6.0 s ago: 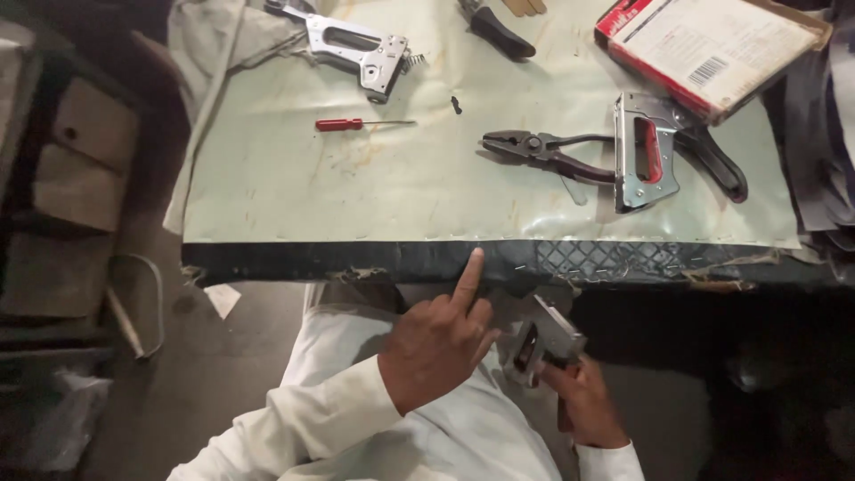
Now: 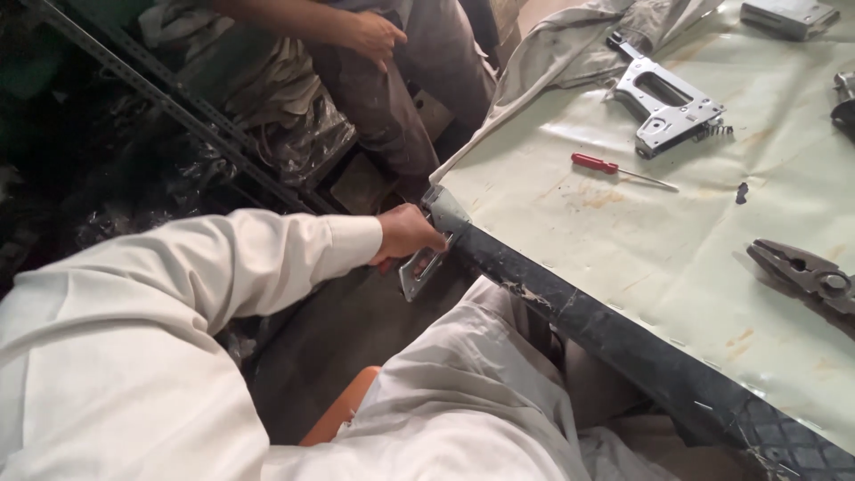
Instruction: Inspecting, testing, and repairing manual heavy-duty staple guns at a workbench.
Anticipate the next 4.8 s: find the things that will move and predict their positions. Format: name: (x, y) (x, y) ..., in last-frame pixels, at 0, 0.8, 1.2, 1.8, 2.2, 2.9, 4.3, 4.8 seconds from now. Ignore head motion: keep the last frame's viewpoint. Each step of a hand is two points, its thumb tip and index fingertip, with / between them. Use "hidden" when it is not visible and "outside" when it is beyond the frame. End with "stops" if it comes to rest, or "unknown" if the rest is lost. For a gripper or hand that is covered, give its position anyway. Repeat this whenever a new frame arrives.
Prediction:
chrome staple gun with red-black lever: (430, 254) (354, 246) (433, 281) outside outside outside stops
chrome staple gun with red inner grip: hidden hidden outside outside outside (688, 377) (498, 285) (502, 286)
left hand: (444, 245)/(430, 254) (351, 253)/(359, 242) (427, 312)/(441, 289) outside outside/(849, 432) (719, 471)/(751, 412) (494, 301)/(496, 317) (509, 302)/(501, 313)

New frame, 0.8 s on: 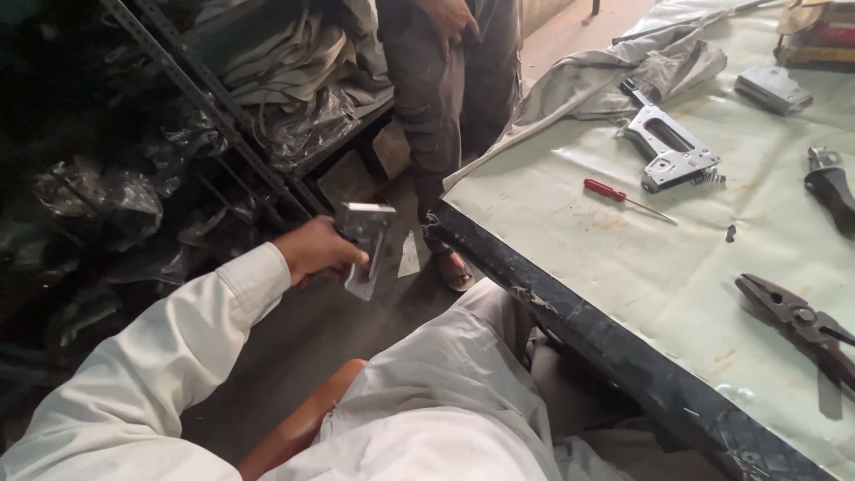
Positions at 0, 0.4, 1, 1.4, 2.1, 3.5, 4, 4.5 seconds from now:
chrome staple gun with red-black lever: (363, 247) (447, 287) outside (840, 453) outside stops
chrome staple gun with red inner grip: hidden outside outside outside (694, 388) (505, 296) (508, 297) (496, 296)
left hand: (361, 253)/(368, 244) (439, 316)/(450, 296) outside (830, 440)/(819, 444) (724, 471)/(743, 423) (504, 311)/(503, 326) (518, 312)/(508, 323) (500, 315)/(495, 325)

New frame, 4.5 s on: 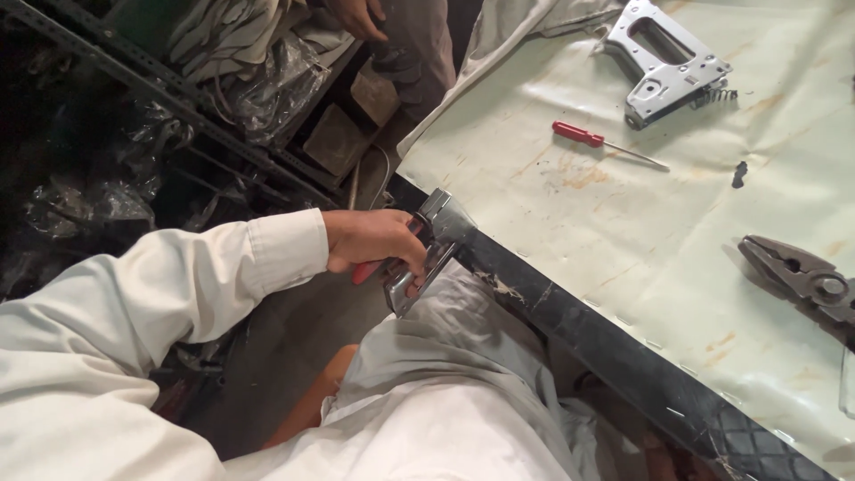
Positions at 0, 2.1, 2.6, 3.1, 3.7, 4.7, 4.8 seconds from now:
chrome staple gun with red inner grip: (422, 250) (439, 267) (436, 266) (392, 305) (519, 433) outside outside
left hand: (418, 273)/(414, 285) (454, 289)/(432, 303) (428, 286)/(425, 277) (378, 326)/(386, 310) (470, 447)/(508, 435) outside outside

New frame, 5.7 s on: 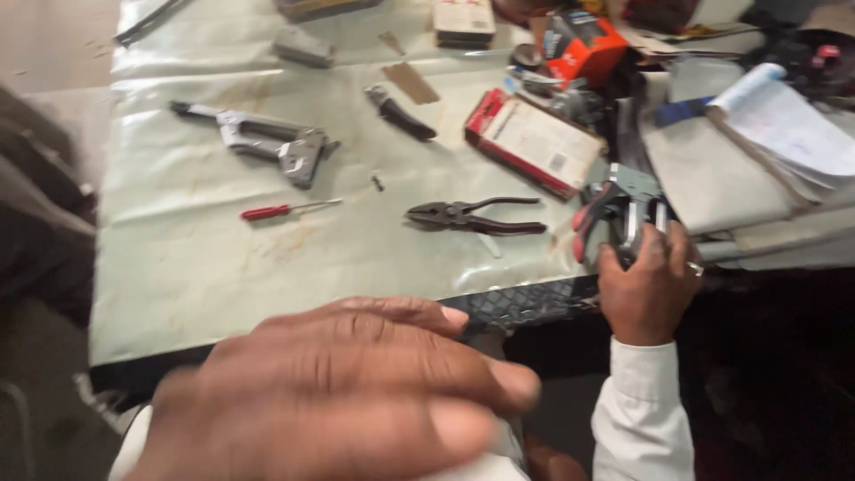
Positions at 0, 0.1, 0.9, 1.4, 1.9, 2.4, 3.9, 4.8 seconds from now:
chrome staple gun with red-black lever: (631, 207) (619, 200) (624, 226) stops
yellow and white stapler box: (464, 20) (464, 20) (464, 20) (454, 19) (370, 4) (149, 115) (152, 113) (223, 124)
left hand: (451, 472)/(458, 404) (447, 478)/(471, 441) (218, 85)/(228, 108) (212, 117)/(221, 134) (224, 111)/(235, 125) (133, 116)/(142, 112) (148, 108)/(167, 118) (209, 117)/(213, 113)
right hand: (607, 248)/(641, 228) (594, 242)/(621, 225) (437, 125)/(454, 109) (429, 53)/(479, 30) (368, 77)/(414, 25) (371, 77)/(373, 62) outside (256, 126)/(275, 133)

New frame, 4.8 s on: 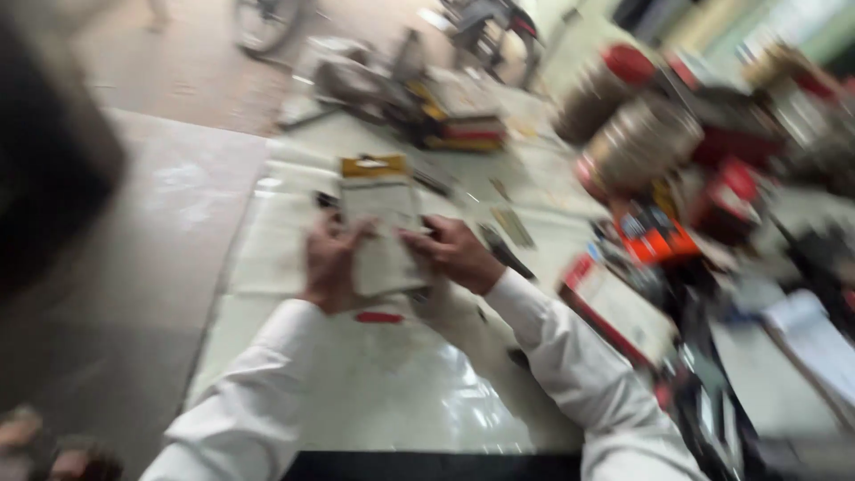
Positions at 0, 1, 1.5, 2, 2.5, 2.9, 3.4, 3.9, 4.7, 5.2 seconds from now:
chrome staple gun with red-black lever: (708, 414) (687, 388) (736, 407) (688, 399) (661, 396) stops
chrome staple gun with red inner grip: hidden (695, 366) (800, 419) hidden hidden hidden hidden (758, 353) stops
yellow and white stapler box: (381, 227) (381, 240) (376, 244) (387, 262) (413, 258) (455, 214) (540, 191) stops
red Miles stapler box: (617, 310) (617, 310) (617, 310) (617, 310) (609, 314) (591, 299) (625, 238) (565, 261) (546, 267) (590, 268)
red Miles stapler box: outside outside outside outside outside outside outside outside outside (831, 241)
left hand: (368, 217)/(362, 210) (370, 232)/(368, 223) (369, 232)/(365, 224) (379, 254)/(376, 234) (401, 260)/(400, 230) (451, 201)/(448, 201) (601, 246)/(585, 230) (577, 260)/(573, 257) (557, 262)/(551, 253) (619, 264)/(611, 255)
right hand: (410, 236)/(413, 241) (693, 428)/(714, 421) (753, 430)/(764, 432) (693, 415)/(724, 418) (657, 346)/(648, 329) (605, 343)/(616, 299) (683, 278)/(688, 251) (816, 364)/(802, 365) outside (839, 274)/outside

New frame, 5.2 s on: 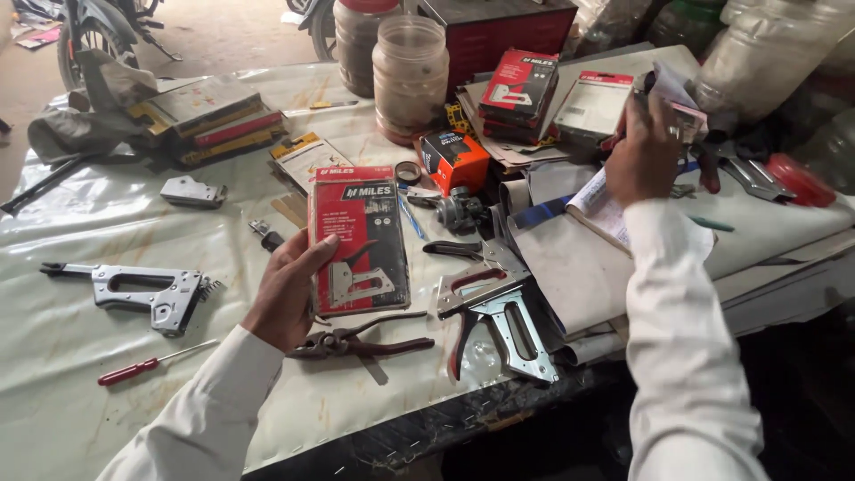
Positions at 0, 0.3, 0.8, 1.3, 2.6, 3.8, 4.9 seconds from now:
chrome staple gun with red-black lever: (508, 334) (508, 334) (490, 317) (548, 320) (593, 81) hidden hidden
chrome staple gun with red inner grip: (478, 278) (478, 278) (478, 278) (449, 264) hidden hidden hidden
red Miles stapler box: (358, 240) (464, 211) (572, 124) stops
worn yellow stapler box with open flap: (200, 104) (200, 104) (200, 104) (200, 104) (200, 104) (176, 99) (285, 93)
red-edged flat stapler box: (236, 130) (236, 130) (236, 130) (236, 130) (236, 130) (236, 130) (227, 115)
left hand: (333, 237)/(346, 224) (432, 216)/(434, 192) (425, 284)/(412, 265) (457, 274)/(448, 261) (194, 404)/(180, 368) (169, 120)/(170, 132) (209, 124)/(161, 124)
right hand: (628, 134)/(632, 100) (502, 250)/(515, 197) (508, 305)/(528, 290) (532, 346)/(529, 329) (583, 121)/(597, 109) (376, 249)/(386, 230) (376, 257)/(387, 238)

